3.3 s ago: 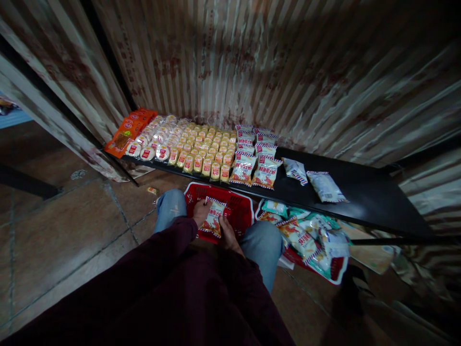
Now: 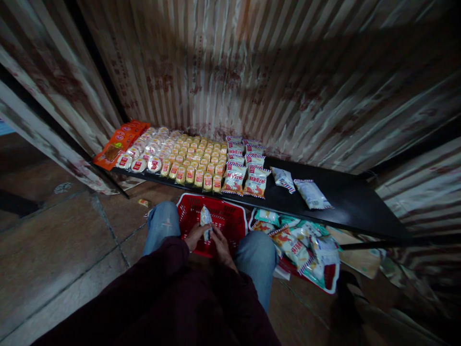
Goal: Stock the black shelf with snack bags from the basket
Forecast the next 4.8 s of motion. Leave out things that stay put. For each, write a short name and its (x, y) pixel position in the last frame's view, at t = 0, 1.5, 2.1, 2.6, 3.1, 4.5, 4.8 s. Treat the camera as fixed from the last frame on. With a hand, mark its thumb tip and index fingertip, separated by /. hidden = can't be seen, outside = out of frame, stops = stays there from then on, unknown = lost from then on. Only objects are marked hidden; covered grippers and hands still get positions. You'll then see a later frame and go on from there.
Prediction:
white and orange snack bag with striped edges: (206, 223) (215, 225) (217, 230) (210, 230) (216, 230) (222, 235) (224, 230)
left hand: (211, 224)/(210, 225) (211, 228)/(208, 222) (216, 229)/(214, 230) (211, 229)/(207, 228) (216, 230)/(213, 229) (224, 232)/(222, 232) (224, 225)/(223, 226)

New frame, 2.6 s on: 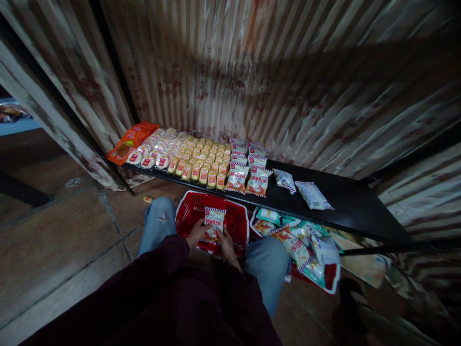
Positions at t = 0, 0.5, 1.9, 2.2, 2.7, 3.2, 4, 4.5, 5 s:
white and orange snack bag with striped edges: (213, 225) (218, 226) (224, 230) (227, 225) (227, 227) (231, 225) (228, 228) (224, 224) (221, 219)
left hand: (214, 224)/(210, 224) (219, 225)/(216, 225) (226, 227)/(224, 227) (226, 219)/(225, 222) (229, 220)/(225, 219) (229, 216)/(227, 216) (227, 222)/(225, 221) (223, 217)/(222, 218) (223, 212)/(222, 213)
right hand: (218, 229)/(216, 223) (223, 231)/(222, 224) (228, 232)/(226, 230) (230, 228)/(227, 224) (232, 229)/(229, 222) (233, 226)/(230, 221) (231, 230)/(229, 223) (225, 227)/(221, 225) (223, 220)/(221, 219)

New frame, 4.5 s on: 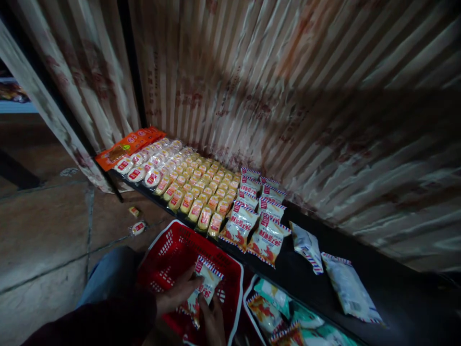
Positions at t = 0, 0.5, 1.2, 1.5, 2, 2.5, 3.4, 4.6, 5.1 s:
white and orange snack bag with striped edges: (205, 285) (203, 277) (201, 283) (198, 279) (201, 278) (210, 284) (206, 268) (276, 261) (284, 259)
left hand: (204, 277)/(205, 274) (206, 270)/(207, 265) (205, 271)/(207, 268) (205, 260)/(203, 266) (206, 264)/(205, 260) (218, 265)/(215, 265) (209, 249)/(209, 241) (266, 259)/(262, 232) (268, 273)/(274, 251)
right hand: (203, 294)/(202, 281) (203, 283)/(204, 272) (207, 279)/(205, 267) (205, 275)/(201, 266) (208, 274)/(207, 263) (222, 282)/(216, 268) (210, 276)/(210, 259) (285, 269)/(282, 256) (294, 270)/(291, 257)

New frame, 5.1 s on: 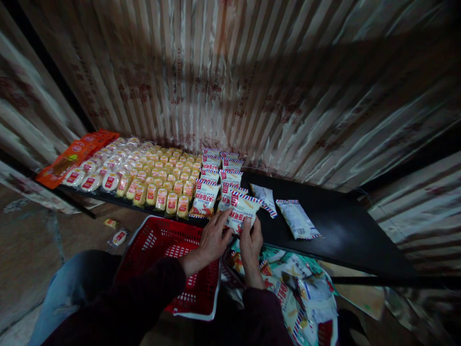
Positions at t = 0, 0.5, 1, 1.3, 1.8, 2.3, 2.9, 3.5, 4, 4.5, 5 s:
white and orange snack bag with striped edges: (241, 214) (236, 211) (235, 207) stops
left hand: (230, 230)/(232, 210) (224, 227)/(226, 207) (225, 222)/(228, 204) (225, 218)/(227, 202) (224, 219)/(229, 206) (222, 221)/(229, 208) (222, 226)/(228, 213) (221, 224)/(228, 214) (223, 221)/(231, 212) (222, 223)/(230, 213) (222, 226)/(230, 214)
right hand: (248, 219)/(250, 211) (241, 215)/(249, 206) (238, 209)/(249, 202) (238, 207)/(249, 200) (235, 207)/(249, 200) (235, 208)/(249, 200) (236, 210)/(250, 202) (235, 211)/(249, 202) (236, 209)/(248, 198) (236, 212)/(248, 202) (240, 213)/(252, 203)

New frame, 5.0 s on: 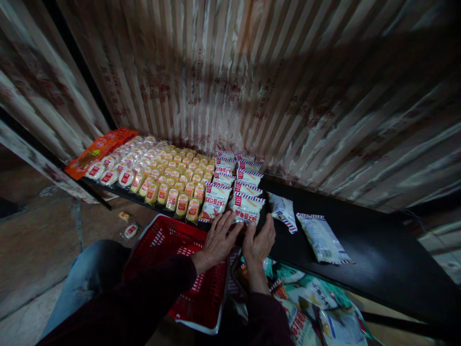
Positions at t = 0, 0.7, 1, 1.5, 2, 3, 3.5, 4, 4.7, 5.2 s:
left hand: (232, 235)/(242, 224) (180, 228)/(188, 216) (180, 224)/(188, 215) (187, 223)/(192, 215) (188, 218)/(194, 210) (173, 231)/(184, 218) (178, 229)/(185, 211) (181, 223)/(188, 208) (174, 225)/(178, 206) (174, 222)/(177, 204)
right hand: (254, 224)/(269, 214) (195, 230)/(197, 216) (193, 225)/(195, 212) (194, 225)/(196, 212) (195, 224)/(195, 208) (195, 221)/(192, 204) (194, 220)/(193, 204) (194, 219)/(193, 205) (187, 221)/(186, 204) (181, 218)/(186, 202)

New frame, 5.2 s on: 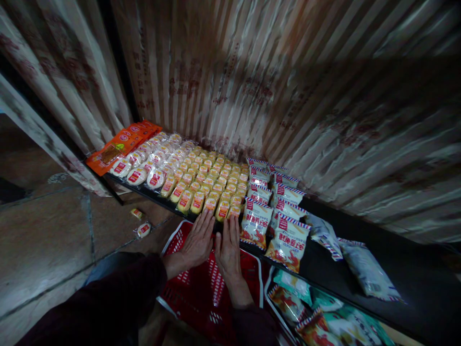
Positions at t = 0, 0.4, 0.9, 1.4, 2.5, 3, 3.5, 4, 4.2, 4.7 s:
left hand: (208, 237)/(216, 218) (208, 234)/(216, 217) (208, 233)/(216, 216) (207, 234)/(217, 217) (192, 223)/(189, 205) (193, 220)/(192, 203) (194, 220)/(194, 203) (213, 242)/(224, 228) (221, 262)/(237, 253) (237, 268)/(253, 258)

